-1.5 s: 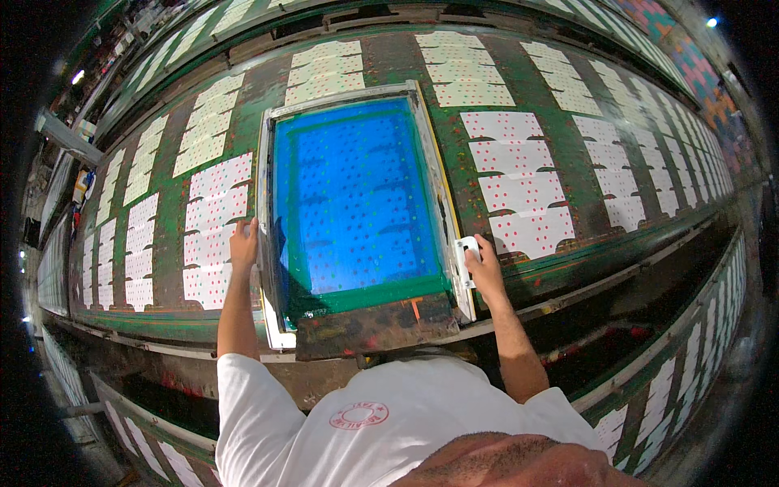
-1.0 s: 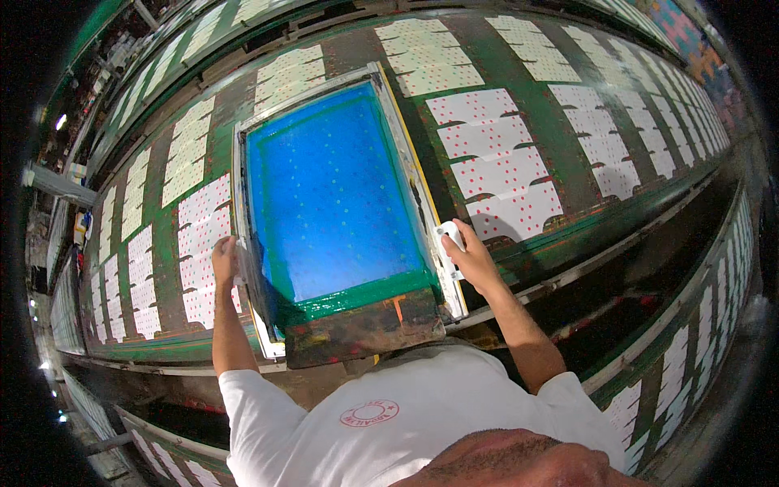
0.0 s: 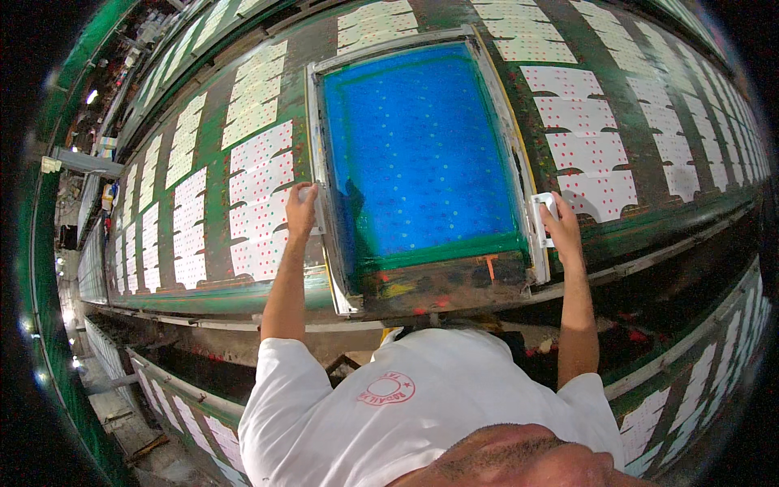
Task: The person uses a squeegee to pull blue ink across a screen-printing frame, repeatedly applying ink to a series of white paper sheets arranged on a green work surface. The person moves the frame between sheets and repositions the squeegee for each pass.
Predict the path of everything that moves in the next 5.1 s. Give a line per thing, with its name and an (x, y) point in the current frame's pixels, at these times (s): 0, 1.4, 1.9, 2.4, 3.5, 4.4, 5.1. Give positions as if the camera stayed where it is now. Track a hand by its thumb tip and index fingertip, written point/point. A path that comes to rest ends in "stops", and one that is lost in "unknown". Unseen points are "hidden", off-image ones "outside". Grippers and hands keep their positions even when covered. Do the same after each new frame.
screen-printing frame with blue mesh: (420, 161) (421, 177) (418, 177) (416, 170) (421, 191) (423, 173) (418, 180)
paint-stained wooden squeegee: (443, 284) (447, 283) (449, 270) (433, 194) (408, 101) (446, 267) (448, 293)
right hand: (541, 205)/(550, 195) (480, 299)/(450, 278) (473, 273)/(456, 255) (446, 202)/(433, 184) (416, 98)/(417, 93) (469, 272)/(453, 259) (497, 282)/(497, 252)

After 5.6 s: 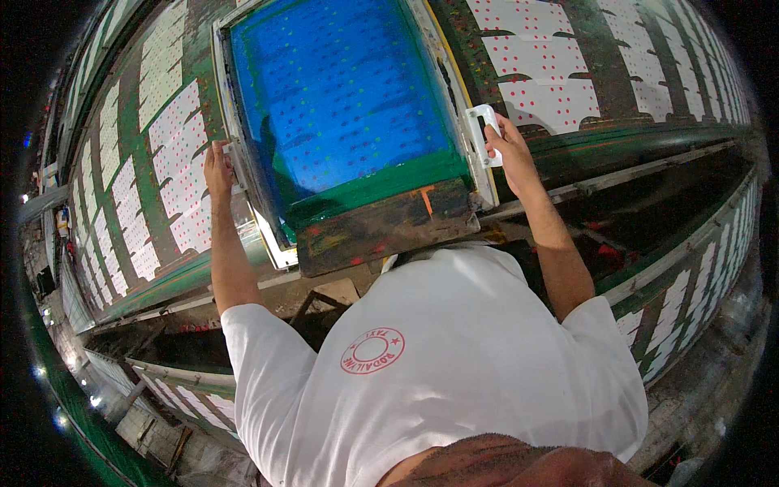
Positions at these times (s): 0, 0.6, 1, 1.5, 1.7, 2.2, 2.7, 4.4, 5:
screen-printing frame with blue mesh: (343, 107) (398, 64) (520, 52) (537, 57) (534, 62) (508, 65) (523, 60) (520, 77) (522, 73)
paint-stained wooden squeegee: (387, 228) (431, 207) (558, 177) (570, 174) (563, 175) (571, 173) (569, 158) hidden (564, 144)
left hand: (214, 142)/(227, 142) (227, 99)/(239, 100) (367, 50)/(369, 60) (397, 50)/(393, 59) (395, 55)/(385, 66) (400, 51)/(387, 64) (410, 45)/(398, 52) (406, 53)/(395, 68) (404, 49)/(398, 61)
right hand: (486, 125)/(485, 116) (545, 103)/(536, 95) (623, 100)/(613, 97) (629, 104)/(618, 100) (621, 108)/(622, 100) (585, 195)/(574, 170) (591, 162)/(577, 145) outside (577, 144)/(566, 132)

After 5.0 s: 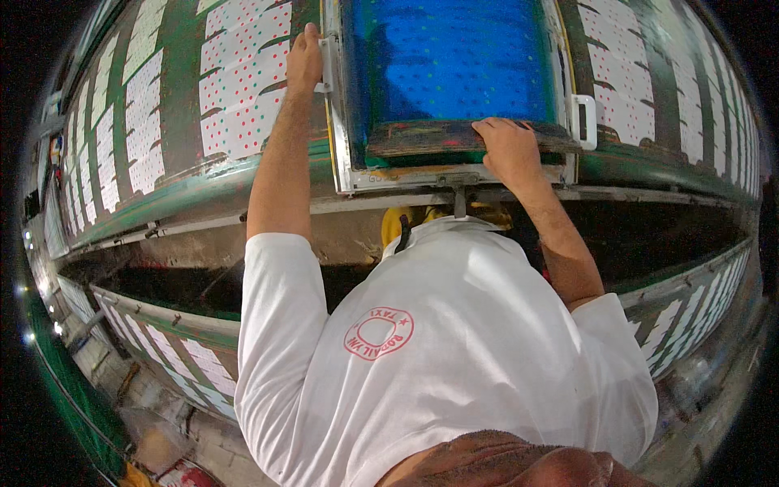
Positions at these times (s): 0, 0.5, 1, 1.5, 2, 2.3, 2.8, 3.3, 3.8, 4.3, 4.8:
screen-printing frame with blue mesh: (450, 55) (454, 49) (434, 46) (460, 40) (527, 30) (602, 65) (625, 77) (620, 84) (592, 78) (605, 82) (610, 78)
paint-stained wooden squeegee: (472, 136) (474, 153) (440, 165) (471, 169) (528, 159) (607, 163) (625, 169) (619, 170) (622, 169) (628, 156) (624, 131)
left hand: (309, 27)/(316, 36) (316, 24)/(306, 29) (308, 29)/(296, 41) (293, 40)/(297, 48) outside/(338, 4) outside/(465, 3) (531, 23)/(517, 26) (531, 25)/(509, 27) (519, 21)/(495, 27) (536, 23)/(511, 22) (537, 22)/(516, 30)
right hand: (489, 139)/(478, 123) (493, 167)/(479, 142) (550, 146)/(562, 117) (580, 113)/(575, 105) (628, 111)/(617, 101) (670, 127)/(660, 119) (677, 138)/(667, 130) (671, 141)/(676, 137) (636, 188)/(629, 170) (643, 167)/(638, 148) (632, 143)/(629, 122)

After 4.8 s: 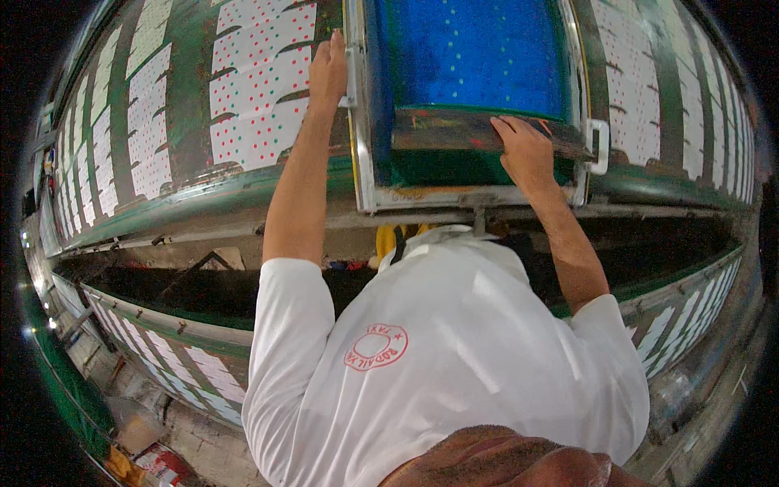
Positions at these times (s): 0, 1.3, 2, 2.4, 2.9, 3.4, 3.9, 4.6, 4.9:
screen-printing frame with blue mesh: (472, 67) (464, 89) (473, 76) (471, 74) (446, 65) (490, 51) (556, 54) (639, 94) (634, 93)
paint-stained wooden squeegee: (491, 133) outside (492, 147) (490, 187) (450, 192) (481, 195) (540, 183) (634, 196) (628, 195)
left hand: (338, 35)/(339, 46) (333, 46)/(324, 56) (339, 32)/(330, 37) (339, 34)/(321, 38) (327, 41)/(306, 47) (311, 48)/(312, 57) outside/(352, 8) (565, 45)/(540, 45) (547, 41)/(533, 46)
right hand: (507, 146)/(496, 119) outside (511, 153)/(495, 134) (509, 204)/(493, 176) (587, 166)/(606, 144) (583, 145)/(590, 128) (634, 144)/(636, 127) (674, 163)/(671, 153) (673, 163)/(670, 154)

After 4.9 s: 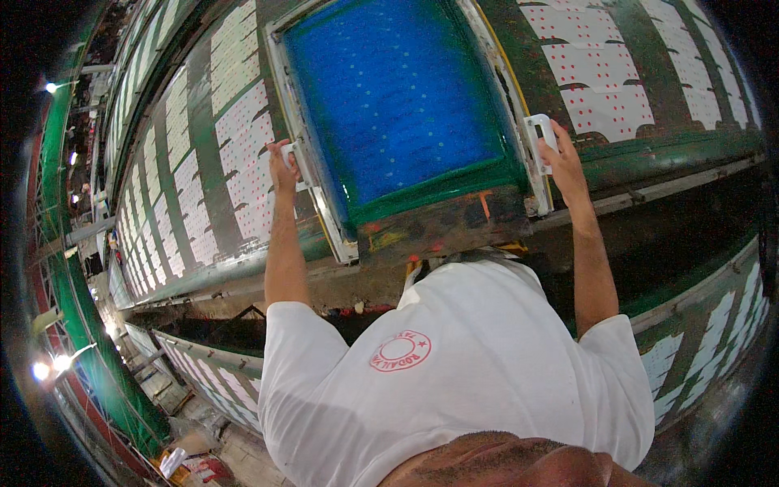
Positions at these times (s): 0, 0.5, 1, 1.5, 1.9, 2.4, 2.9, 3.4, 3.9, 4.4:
paint-stained wooden squeegee: (443, 225) (442, 227) (435, 205) (423, 141) (374, 26) outside (400, 101) (426, 187) (439, 219) (441, 221)
left hand: (271, 144)/(289, 140) (284, 137)/(300, 137) (288, 131)/(310, 130) (289, 133)/(310, 133) (292, 142)/(308, 146) (295, 146)/(302, 148) (288, 136)/(306, 140) (294, 127)/(304, 125) (299, 130)/(298, 134) (292, 139)/(290, 142)
right hand: (541, 139)/(549, 123) (465, 241)/(437, 225) (463, 210)/(440, 194) (441, 150)/(416, 133) (382, 29)/(373, 23) outside (413, 100)/(406, 95) (447, 194)/(430, 179) (462, 233)/(437, 215) (535, 137)/(542, 115)

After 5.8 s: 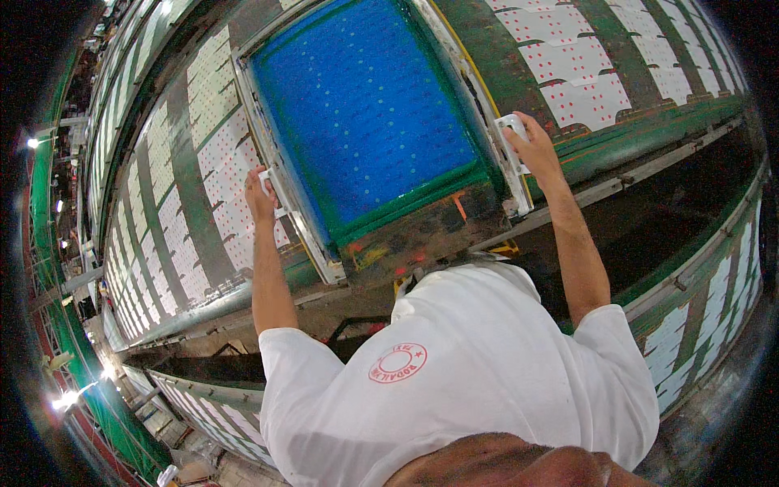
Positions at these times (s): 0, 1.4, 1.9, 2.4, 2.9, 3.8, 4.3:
screen-printing frame with blue mesh: (365, 122) (391, 128) (388, 129) (389, 131) (392, 139) (396, 135) (391, 127)
paint-stained wooden squeegee: (422, 236) (429, 215) (424, 199) (361, 35) (381, 85) (425, 211) (436, 235)
left hand: (250, 171)/(266, 168) (277, 155)/(290, 154) (277, 157)/(293, 155) (278, 165)/(290, 169) (285, 166)/(285, 169) (280, 153)/(283, 153) (282, 154)/(279, 158)
right hand: (504, 129)/(512, 117) (454, 212)/(438, 200) (441, 203)/(421, 186) (351, 40)/(351, 34) (345, 15)/(346, 12) (436, 206)/(432, 202) (456, 243)/(434, 223)

